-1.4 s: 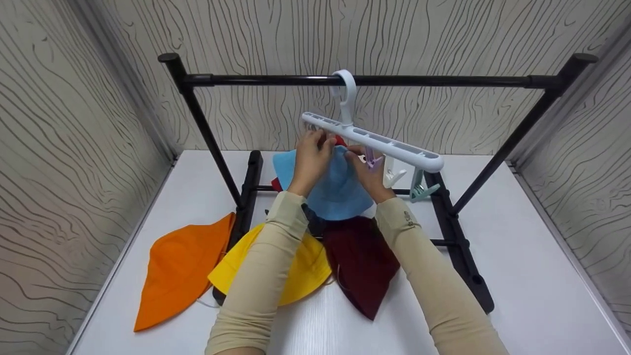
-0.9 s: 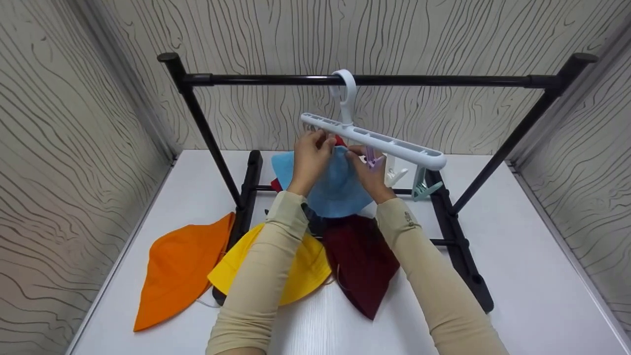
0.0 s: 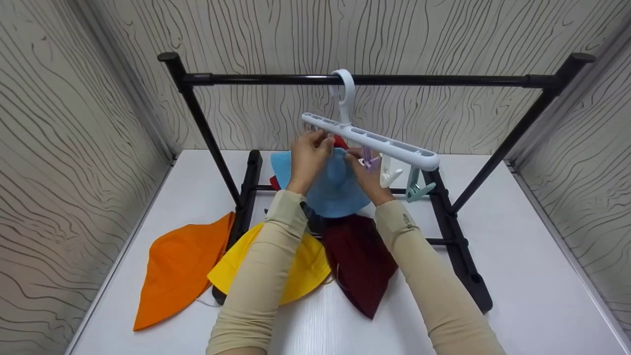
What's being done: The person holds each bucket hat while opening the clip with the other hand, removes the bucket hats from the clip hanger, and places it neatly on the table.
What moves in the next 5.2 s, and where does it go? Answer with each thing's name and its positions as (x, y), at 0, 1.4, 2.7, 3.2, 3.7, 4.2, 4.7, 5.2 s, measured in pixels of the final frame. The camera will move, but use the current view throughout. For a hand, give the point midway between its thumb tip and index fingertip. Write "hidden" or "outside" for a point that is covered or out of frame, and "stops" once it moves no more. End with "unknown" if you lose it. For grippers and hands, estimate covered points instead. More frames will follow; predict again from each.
light blue bucket hat: (332, 184) (332, 187) (336, 190) (339, 189) (345, 191) (352, 193) (363, 196) (380, 208)
left hand: (339, 145) (339, 144) (339, 145) (338, 145) (336, 147) (330, 161) (323, 174) (321, 188)
right hand: (352, 162) (352, 169) (359, 168) (369, 166) unknown

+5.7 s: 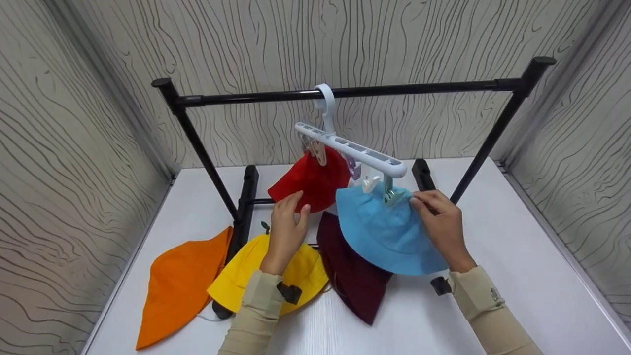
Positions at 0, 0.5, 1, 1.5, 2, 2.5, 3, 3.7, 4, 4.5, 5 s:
light blue bucket hat: (389, 229) (408, 242) (419, 252) (424, 265) (427, 271) stops
left hand: (315, 207) (315, 214) (315, 218) (314, 220) (314, 222) (314, 224) (316, 225) (316, 228) (315, 229) (314, 228) (310, 226)
right hand: (418, 206) (437, 221) (455, 229) (467, 241) (474, 250) (476, 255) (476, 257) (481, 260) (481, 262) (482, 259) (476, 249)

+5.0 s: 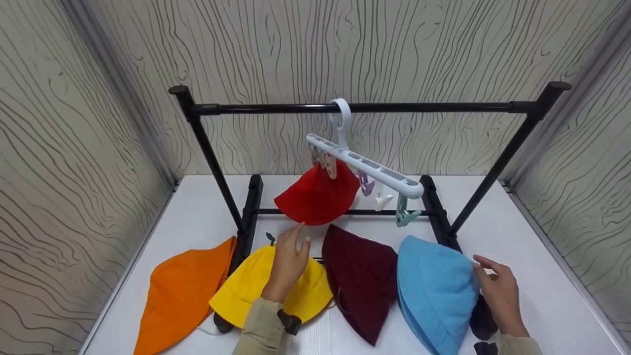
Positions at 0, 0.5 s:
right hand: (483, 269) (458, 237)

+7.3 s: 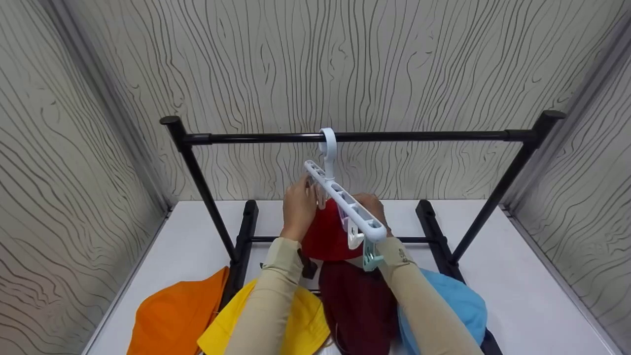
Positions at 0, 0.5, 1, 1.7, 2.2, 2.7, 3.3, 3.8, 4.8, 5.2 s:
red bucket hat: (330, 235) (343, 227) (348, 227) (352, 231) (356, 231) (368, 234) (389, 239) (405, 244) (445, 259) (463, 263)
left hand: (322, 189) (324, 198) (320, 208) (317, 227) (318, 234) (326, 245) (329, 254) (333, 260) (335, 266) (335, 265)
right hand: (354, 211) (357, 207) (364, 207) (374, 210) (384, 211) (400, 213) (425, 219) (444, 224) (494, 242) (521, 251)

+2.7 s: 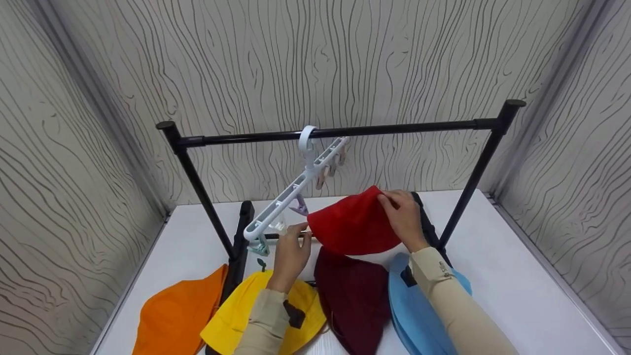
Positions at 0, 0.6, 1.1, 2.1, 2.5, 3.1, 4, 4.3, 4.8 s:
red bucket hat: (358, 224) (377, 228) (392, 231) (430, 243) (447, 246) (472, 257) (489, 268) (494, 270) (498, 278)
left hand: (318, 236) (322, 245) (326, 251) (328, 256) (328, 255) (331, 259) (328, 263) stops
right hand: (387, 203) (409, 206) (427, 210) (473, 224) (498, 230) (527, 243) (552, 262) (555, 264) (560, 271)

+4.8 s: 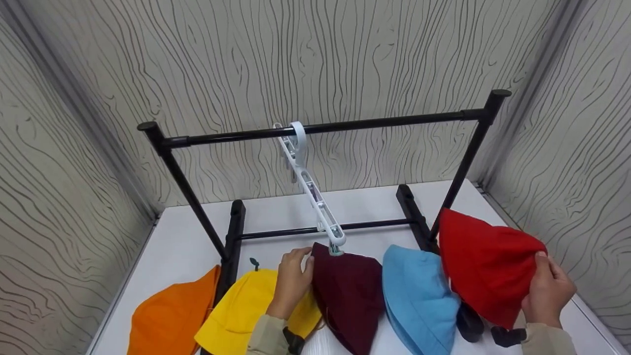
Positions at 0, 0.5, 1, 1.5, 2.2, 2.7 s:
red bucket hat: (489, 265) (489, 270) (491, 282) (491, 281) (487, 278) (485, 274)
right hand: (547, 257) (543, 265) (539, 279) (534, 289) (526, 286) (520, 283)

